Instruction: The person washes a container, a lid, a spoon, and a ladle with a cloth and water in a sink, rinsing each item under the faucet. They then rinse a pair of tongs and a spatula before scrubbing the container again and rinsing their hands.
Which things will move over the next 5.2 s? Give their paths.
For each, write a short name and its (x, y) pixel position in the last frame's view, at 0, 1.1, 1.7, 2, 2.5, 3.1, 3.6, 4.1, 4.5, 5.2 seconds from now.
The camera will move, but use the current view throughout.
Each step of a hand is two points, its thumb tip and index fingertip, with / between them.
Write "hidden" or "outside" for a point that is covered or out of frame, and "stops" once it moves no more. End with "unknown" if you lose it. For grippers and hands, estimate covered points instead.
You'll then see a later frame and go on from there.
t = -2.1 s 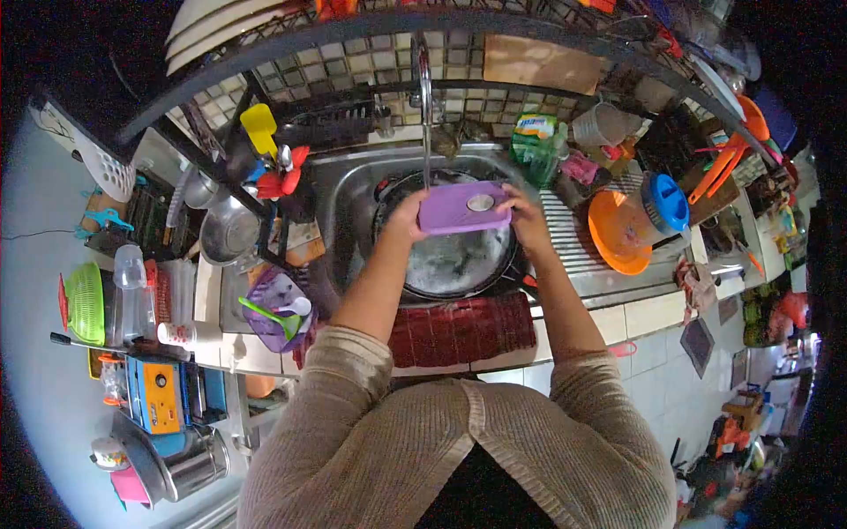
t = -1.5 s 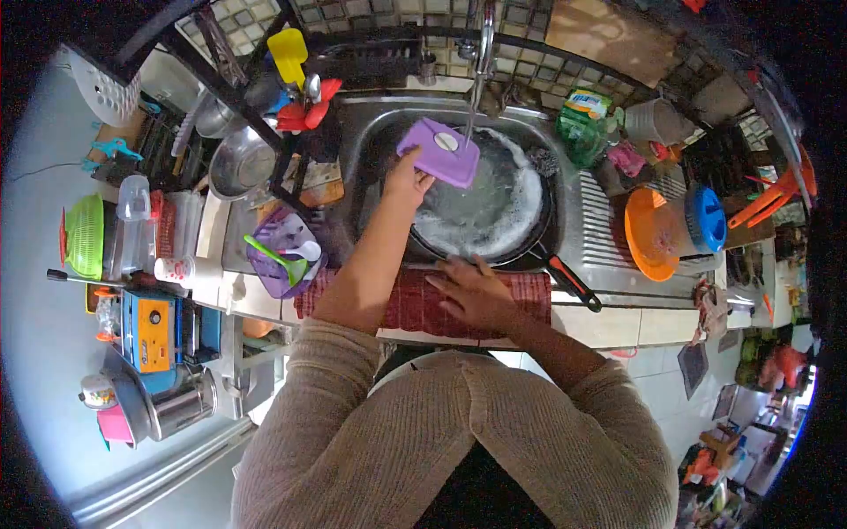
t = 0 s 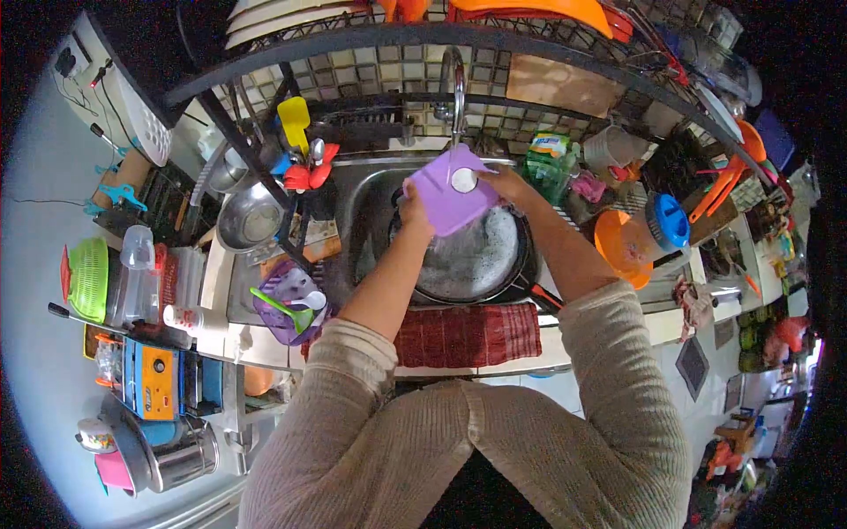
purple plastic container lid: (453, 189) (423, 186) (430, 190) (474, 192) (465, 204) (421, 198) (401, 186) (475, 180) (473, 192) (416, 183)
left hand: (407, 181)/(426, 187) (391, 177)/(395, 181) (393, 188)/(397, 193) (443, 196)/(442, 186) (438, 193)/(430, 192) (411, 203)/(417, 197) (380, 194)/(382, 194) (434, 177)/(436, 180) (429, 173)/(446, 173) (376, 206)/(410, 214)
right hand: (477, 169)/(482, 163) (443, 183)/(444, 184) (453, 184)/(454, 178) (498, 187)/(499, 181) (491, 202)/(494, 198) (446, 198)/(445, 215) (423, 171)/(429, 173) (502, 183)/(497, 177) (503, 203)/(494, 187) (430, 165)/(436, 160)

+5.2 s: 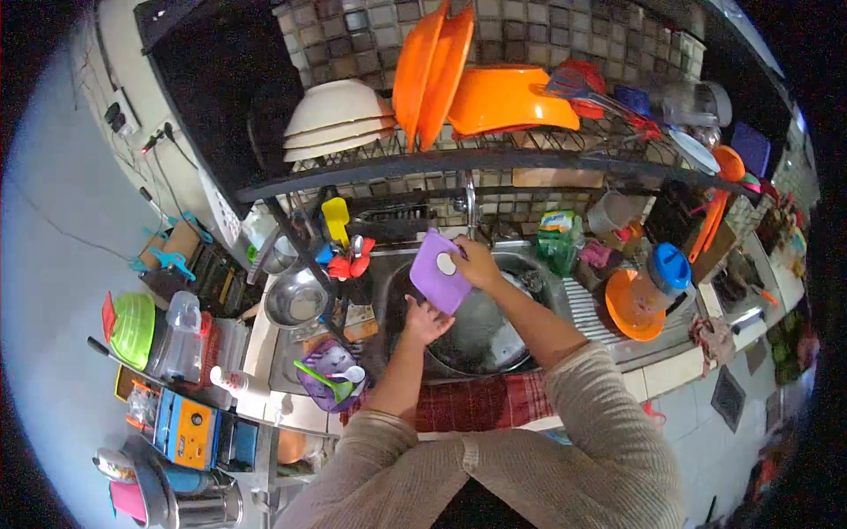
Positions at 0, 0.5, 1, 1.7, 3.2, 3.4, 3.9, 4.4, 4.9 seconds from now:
purple plastic container lid: (441, 271) (498, 281) (474, 275) (452, 257) (378, 95) (368, 65) (337, 79) (333, 103) (336, 106)
small green plastic ladle: (328, 382) (328, 382) (328, 382) (328, 382) (328, 382) (328, 382) (328, 382) (339, 384) (362, 330)
white spoon with pink handle: (348, 374) (348, 374) (348, 374) (348, 374) (348, 374) (348, 374) (348, 374) (347, 375) (373, 314)
left hand: (408, 292)/(437, 298) (467, 259)/(479, 258) (437, 285)/(439, 285) (426, 319)/(436, 333) (314, 417)/(320, 411) (309, 407)/(315, 405) (301, 398)/(304, 390) (320, 378)/(326, 377) (346, 349)/(351, 338)
right hand: (451, 255)/(456, 250) (524, 300)/(525, 290) (494, 268)/(490, 268) (472, 256)/(468, 251) (388, 174)/(436, 183) (336, 114)/(365, 122) (311, 141)/(335, 109) (329, 176)/(332, 129) (420, 314)/(423, 300)

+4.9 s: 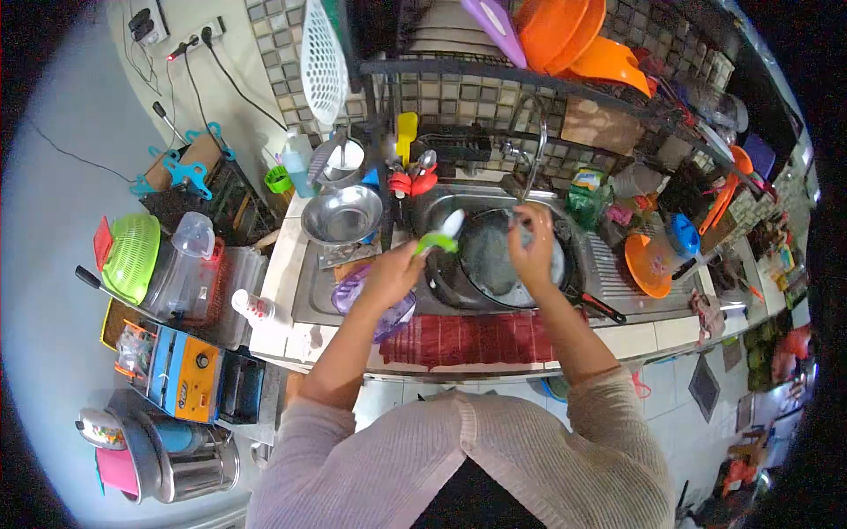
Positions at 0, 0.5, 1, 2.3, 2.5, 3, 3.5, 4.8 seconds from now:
small green plastic ladle: (434, 243) (506, 213) (481, 245) (519, 233) (526, 233) (528, 227) (534, 226) (498, 221)
white spoon with pink handle: (449, 227) (514, 212) (518, 232) (540, 262) (544, 262) (550, 260) (563, 238) (529, 231)
left hand: (421, 260)/(424, 251) (517, 220)/(513, 222) (491, 236)/(485, 235) (510, 225)/(502, 221) (522, 218)/(508, 227) (506, 203)/(525, 213) (526, 206)/(530, 208) (504, 223)/(499, 223)
right hand: (514, 223)/(518, 210) (526, 200)/(514, 201) (514, 211)/(514, 219) (534, 249)/(529, 251) (540, 247)/(536, 253) (547, 240)/(540, 248) (560, 242)/(560, 234) (542, 238)/(540, 226)

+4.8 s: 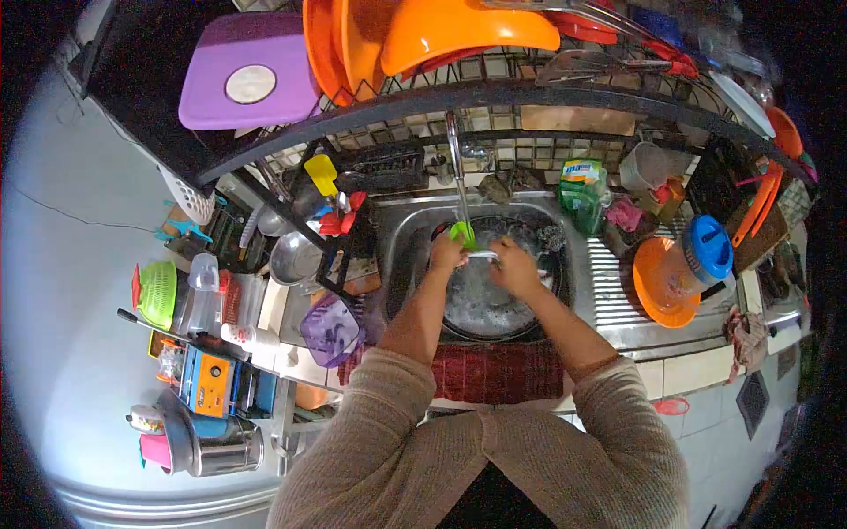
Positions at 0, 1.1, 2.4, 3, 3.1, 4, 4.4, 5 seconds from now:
small green plastic ladle: (463, 238) (433, 268) (462, 243) (459, 247) (476, 247) (441, 237) (481, 248) (484, 238)
white spoon with pink handle: (483, 254) (472, 247) (492, 267) (498, 264) (510, 264) (451, 221) (474, 226) (523, 224)
left hand: (465, 242)/(463, 241) (413, 259)/(416, 258) (440, 220)/(452, 221) (440, 227)/(456, 229) (453, 224)/(468, 227) (430, 232)/(442, 226) (475, 237)/(477, 232) (482, 223)/(485, 221)
right hand: (497, 263)/(493, 249) (462, 226)/(463, 244) (478, 242)/(474, 258) (475, 255)/(484, 263) (488, 259)/(497, 266) (455, 226)/(461, 216) (480, 231)/(487, 227) (526, 255)/(528, 244)

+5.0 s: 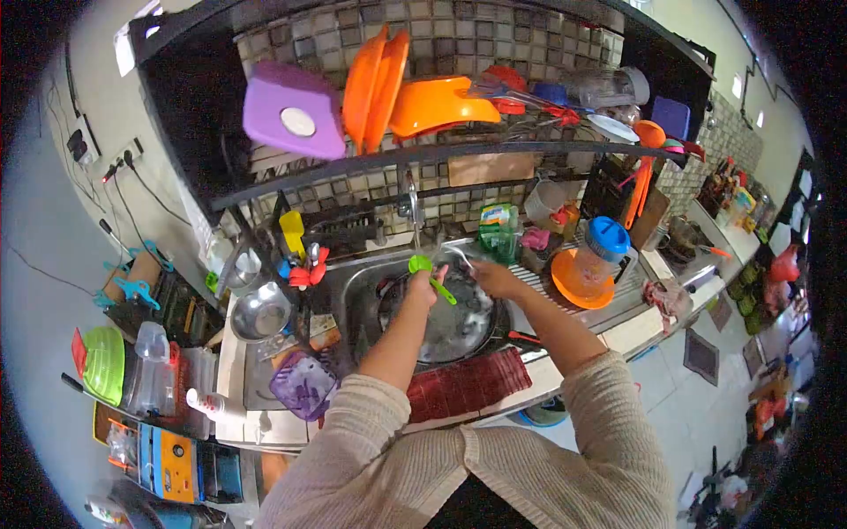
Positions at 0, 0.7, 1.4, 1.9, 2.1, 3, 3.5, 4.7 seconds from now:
small green plastic ladle: (430, 278) (387, 331) (398, 324) (432, 270) (419, 256) (512, 278) (682, 118) (600, 229)
white spoon with pink handle: (462, 258) (363, 205) (350, 225) stops
metal tongs with red handles (bunch): (529, 106) (529, 106) (529, 106) (529, 106) (529, 106) (529, 106) (529, 106) (527, 124)
left hand: (427, 265)/(428, 264) (374, 316)/(386, 319) (387, 311)/(398, 312) (426, 270)/(427, 276) (406, 280)/(411, 281) (420, 319)/(422, 317) (400, 360)/(401, 355) (319, 424)/(308, 421)
right hand: (473, 276)/(471, 269) (370, 228)/(371, 224) (406, 250)/(404, 244) (428, 287)/(423, 296) (421, 274)/(420, 279) (533, 283)/(533, 276) (677, 121)/(690, 106) (573, 143)/(568, 122)

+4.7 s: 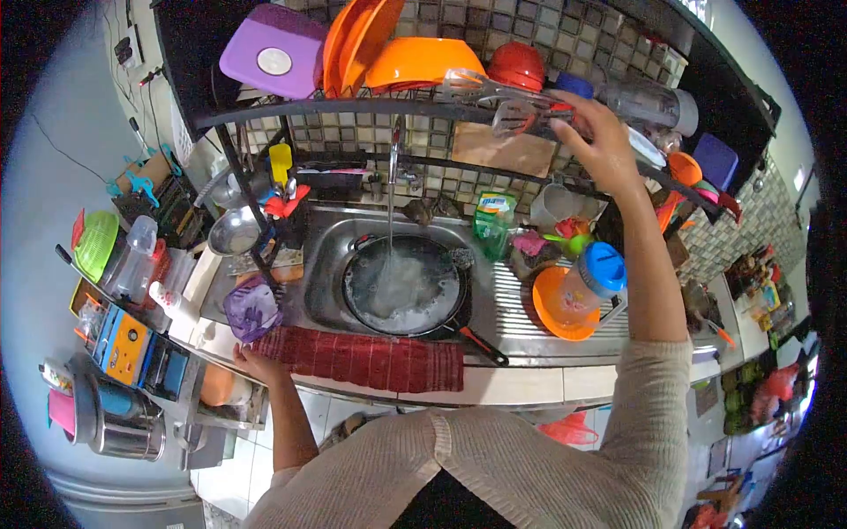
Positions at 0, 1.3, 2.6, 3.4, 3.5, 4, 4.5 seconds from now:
metal tongs with red handles (bunch): (519, 102) (711, 358) (758, 188) (758, 202) stops
left hand: (244, 346)/(238, 341) (472, 315)/(473, 311) (526, 340)/(525, 334) (590, 223)/(592, 226) (592, 230)/(595, 234) (601, 257)/(602, 262) (595, 258)/(595, 261)
right hand: (560, 131)/(564, 107) (726, 379)/(709, 371) (756, 196)/(754, 176) (661, 406)/(660, 403) (641, 419)/(641, 413) (612, 433)/(611, 429) (603, 439)/(603, 436)

